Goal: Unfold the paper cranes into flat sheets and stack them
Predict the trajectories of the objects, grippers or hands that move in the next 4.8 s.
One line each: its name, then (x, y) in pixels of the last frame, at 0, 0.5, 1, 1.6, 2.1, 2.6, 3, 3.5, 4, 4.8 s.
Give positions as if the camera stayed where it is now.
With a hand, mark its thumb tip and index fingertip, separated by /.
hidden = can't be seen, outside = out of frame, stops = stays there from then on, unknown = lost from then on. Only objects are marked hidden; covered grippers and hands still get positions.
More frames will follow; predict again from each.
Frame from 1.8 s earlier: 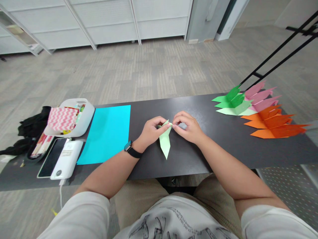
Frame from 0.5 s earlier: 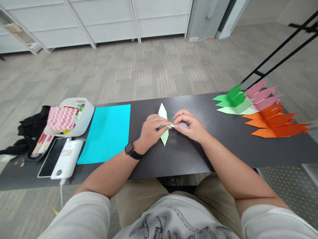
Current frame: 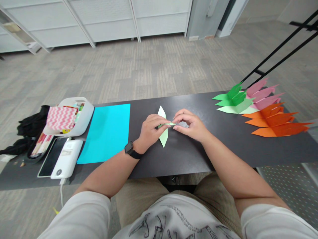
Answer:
light green paper crane: (164, 131) (165, 131) (166, 132) (164, 137) (167, 135) (168, 135) (167, 135) (171, 133) stops
left hand: (172, 125)/(170, 125) (172, 125)/(170, 125) (172, 126)/(170, 126) (169, 124)/(166, 127) (171, 125)/(168, 127) (168, 120)/(165, 123) (167, 119)/(165, 122) (167, 122)/(166, 121) (170, 125)/(169, 126) (169, 125)/(168, 127)
right hand: (173, 127)/(172, 124) (174, 124)/(174, 125) (174, 124)/(174, 126) (171, 127)/(170, 123) (170, 128)/(172, 130) (169, 132)/(172, 134) (169, 134)/(172, 135) (172, 130)/(174, 132) stops

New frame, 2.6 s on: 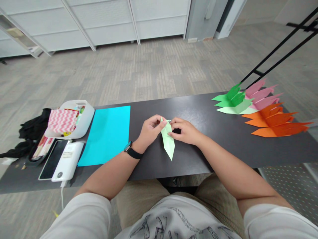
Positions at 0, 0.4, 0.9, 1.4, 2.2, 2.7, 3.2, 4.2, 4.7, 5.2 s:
light green paper crane: (167, 137) (167, 136) (171, 134) (173, 133) (172, 134) (170, 136) (170, 137) (244, 125) (269, 122) (242, 114)
left hand: (167, 122)/(165, 125) (167, 121)/(165, 124) (167, 123)/(165, 122) (169, 126)/(168, 127) (169, 127)/(168, 128) (172, 130)/(169, 114) (166, 121)/(164, 126) (158, 116)/(165, 118) (167, 123)/(169, 125) (168, 125)/(169, 126)
right hand: (169, 134)/(172, 135) (169, 135)/(172, 136) (172, 132)/(174, 133) (173, 131)/(175, 132) (173, 131)/(174, 132) (171, 132)/(174, 133) (171, 133)/(174, 134) (241, 129)/(244, 130) (274, 124)/(271, 125) (246, 120)/(246, 119)

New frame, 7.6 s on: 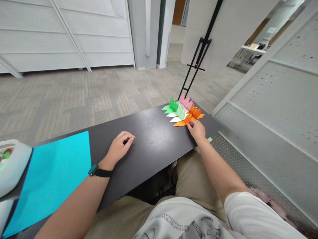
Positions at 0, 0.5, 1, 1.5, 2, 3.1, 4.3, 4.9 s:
left hand: (133, 138)/(135, 139) (126, 137)/(130, 133) (90, 162)/(89, 158) (85, 163)/(88, 156) (118, 135)/(120, 129) (129, 130)/(131, 131) (128, 130)/(129, 136) (127, 129)/(128, 135)
right hand: (189, 125)/(189, 125) (165, 129)/(165, 130) (156, 124)/(156, 126) (156, 124)/(156, 126) (153, 125)/(152, 125) (139, 127)/(136, 128) stops

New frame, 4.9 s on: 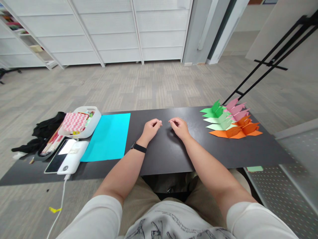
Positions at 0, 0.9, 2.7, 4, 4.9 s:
orange paper crane: (230, 132) (230, 132) (232, 132) (225, 132) (202, 137)
left hand: (161, 122)/(160, 127) (161, 121)/(161, 126) (160, 124)/(159, 121) (160, 128)/(161, 130) (161, 128)/(162, 129)
right hand: (171, 122)/(169, 124) (171, 122)/(169, 124) (262, 138)/(264, 134) (227, 136)/(229, 137) (209, 141)/(210, 142)

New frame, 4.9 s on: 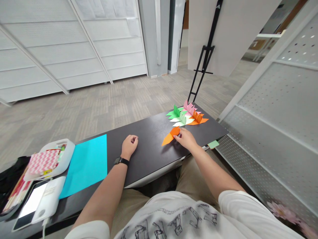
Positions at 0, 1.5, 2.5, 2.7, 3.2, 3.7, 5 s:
orange paper crane: (172, 135) (144, 144) (135, 128) (137, 131) (140, 131) (141, 131) (147, 139)
left hand: (137, 139)/(138, 139) (140, 145)/(138, 145) (133, 127)/(134, 126) (135, 128)/(135, 129) (139, 130)/(137, 129) (137, 130)/(137, 131) (144, 136)/(144, 136)
right hand: (175, 136)/(176, 136) (149, 151)/(149, 148) (139, 129)/(137, 122) (139, 129)/(138, 127) (139, 130)/(139, 129) (139, 129)/(141, 128) (145, 120)/(145, 122)

